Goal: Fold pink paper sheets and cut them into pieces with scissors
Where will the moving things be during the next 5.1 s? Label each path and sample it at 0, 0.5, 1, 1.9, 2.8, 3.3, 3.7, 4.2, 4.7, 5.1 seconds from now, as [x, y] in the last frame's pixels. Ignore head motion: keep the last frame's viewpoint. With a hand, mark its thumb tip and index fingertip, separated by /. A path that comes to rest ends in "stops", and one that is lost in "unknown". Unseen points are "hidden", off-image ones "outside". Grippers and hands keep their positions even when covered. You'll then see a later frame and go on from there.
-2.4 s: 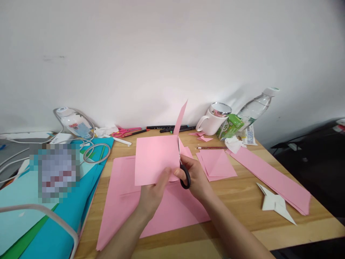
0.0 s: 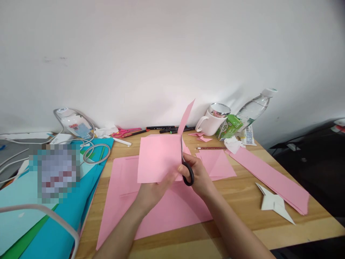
black-handled scissors: [184, 163] [181, 173] [177, 174] [178, 170] stops
creased pink paper sheet: [161, 158] [155, 169] [148, 165] [152, 167] stops
pink paper offcut strip: [185, 117] [190, 121] [158, 118] [162, 121] [159, 123] stops
left hand: [173, 171]/[172, 158] [124, 153]/[147, 152] [139, 156]/[146, 149] [145, 156]/[150, 149] [145, 157]/[150, 151] stops
right hand: [175, 166]/[178, 170] [170, 180]/[187, 179] [169, 186]/[178, 182] [169, 179]/[176, 178] [168, 178]/[174, 177] [168, 178]/[176, 178] [169, 178]/[178, 178] [166, 179]/[175, 177] [167, 177]/[177, 178] [167, 176]/[180, 178]

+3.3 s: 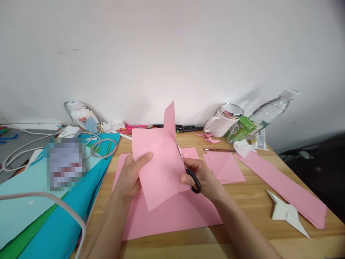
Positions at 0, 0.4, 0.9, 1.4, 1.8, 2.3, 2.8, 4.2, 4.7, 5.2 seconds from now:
black-handled scissors: [186, 168] [186, 168] [185, 168] [185, 169] [185, 169] [186, 171] [196, 158] [168, 196] [171, 188] [173, 187]
creased pink paper sheet: [159, 165] [159, 166] [159, 166] [159, 167] [159, 166] [154, 162] [155, 156] [145, 140] [154, 148] [152, 149]
pink paper offcut strip: [170, 119] [170, 119] [170, 120] [171, 120] [169, 120] [167, 127] [177, 139] hidden hidden hidden
left hand: [154, 154]/[158, 148] [154, 153]/[158, 148] [154, 154]/[158, 150] [155, 154]/[158, 151] [154, 153]/[158, 150] [151, 152]/[154, 150] [144, 146]/[152, 147] [144, 148]/[150, 139] [158, 157]/[161, 175] [158, 158]/[164, 170]
right hand: [178, 178]/[184, 178] [178, 178]/[186, 178] [176, 178]/[183, 177] [176, 176]/[185, 178] [176, 176]/[188, 178] [177, 180]/[189, 178] [182, 163]/[186, 156] [159, 225]/[158, 194] [159, 208]/[163, 187] [161, 203]/[166, 186]

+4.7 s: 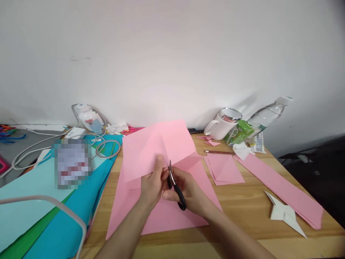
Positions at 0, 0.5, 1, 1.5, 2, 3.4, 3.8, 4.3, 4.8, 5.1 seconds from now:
left hand: [162, 156]/[164, 174] [163, 157]/[168, 169] [162, 159]/[167, 169] [162, 159]/[167, 168] [161, 160]/[169, 170] [161, 158]/[166, 169] [162, 158]/[167, 177] [163, 158]/[168, 180] [163, 157]/[167, 178] [158, 154]/[171, 167]
right hand: [165, 202]/[166, 185] [166, 198]/[170, 184] [164, 197]/[168, 184] [164, 197]/[167, 184] [164, 196]/[168, 182] [164, 194]/[169, 186] [164, 194]/[169, 187] [163, 194]/[169, 186] stops

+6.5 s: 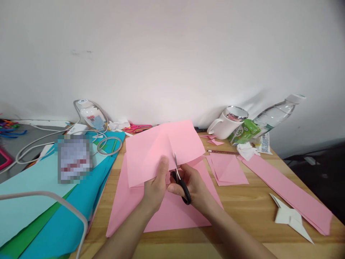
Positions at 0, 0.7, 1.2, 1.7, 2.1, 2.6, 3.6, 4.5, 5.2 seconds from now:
black-handled scissors: [179, 178] [179, 178] [179, 177] [183, 177] [183, 177] [183, 177] [182, 176] [182, 176] [185, 196]
creased pink paper sheet: [163, 151] [164, 151] [164, 151] [167, 153] [167, 153] [167, 153] [168, 152] [168, 152] [142, 147]
left hand: [166, 157]/[164, 151] [166, 156]/[169, 157] [165, 156]/[169, 156] [173, 160]/[172, 156] [174, 160]/[173, 160] [174, 160]/[174, 154] [173, 160]/[180, 174] [175, 159]/[179, 181] [149, 150]/[147, 143]
right hand: [167, 192]/[173, 176] [167, 191]/[172, 176] [167, 191]/[173, 175] [171, 190]/[173, 177] [169, 191]/[177, 177] [168, 189]/[177, 176] [166, 186]/[173, 171] [168, 186]/[175, 175] [187, 219]/[174, 202]

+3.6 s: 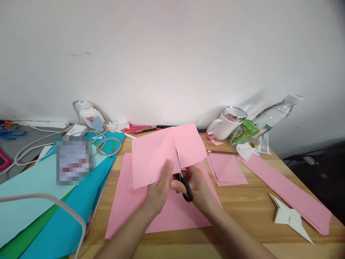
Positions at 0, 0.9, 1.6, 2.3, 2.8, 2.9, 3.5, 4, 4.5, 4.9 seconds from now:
black-handled scissors: [182, 177] [181, 176] [184, 197] [202, 160] [200, 160] [197, 163] [173, 183] [172, 183] [173, 182] [173, 180]
creased pink paper sheet: [167, 153] [167, 153] [141, 147] [176, 173] [177, 157] [165, 159] [148, 139] [148, 140] [150, 143] [150, 144]
left hand: [173, 161]/[179, 174] [174, 160]/[178, 182] [149, 151]/[146, 144] [166, 154]/[176, 164] [194, 178]/[191, 157] [185, 168]/[184, 155] [156, 149]/[154, 146] [158, 150]/[155, 142] [164, 151]/[165, 156] [165, 151]/[167, 151]
right hand: [165, 186]/[173, 171] [167, 187]/[174, 176] [186, 220]/[173, 203] [190, 157]/[191, 154] [192, 155]/[195, 155] [187, 159]/[188, 158] [159, 207]/[165, 181] [163, 198]/[165, 179] [164, 197]/[170, 175] [166, 197]/[171, 176]

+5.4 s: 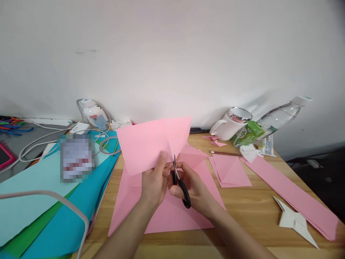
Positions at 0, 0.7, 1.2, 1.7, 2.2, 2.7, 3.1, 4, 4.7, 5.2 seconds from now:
creased pink paper sheet: [154, 144] [156, 144] [156, 144] [156, 144] [156, 144] [157, 143] [157, 144] [162, 147] stops
left hand: [169, 151]/[169, 148] [170, 153]/[169, 152] [169, 153]/[168, 153] [170, 154]/[167, 154] [170, 153]/[167, 160] [170, 154]/[168, 164] [169, 153]/[168, 166] [175, 158]/[171, 155] [174, 157]/[174, 161] [176, 157]/[176, 164]
right hand: [170, 190]/[173, 175] [169, 192]/[172, 181] [168, 190]/[173, 182] [168, 190]/[172, 182] [167, 187]/[170, 182] [167, 187]/[170, 182] [166, 187]/[170, 180] [170, 186]/[182, 174] [170, 185]/[183, 176] [169, 184]/[185, 176]

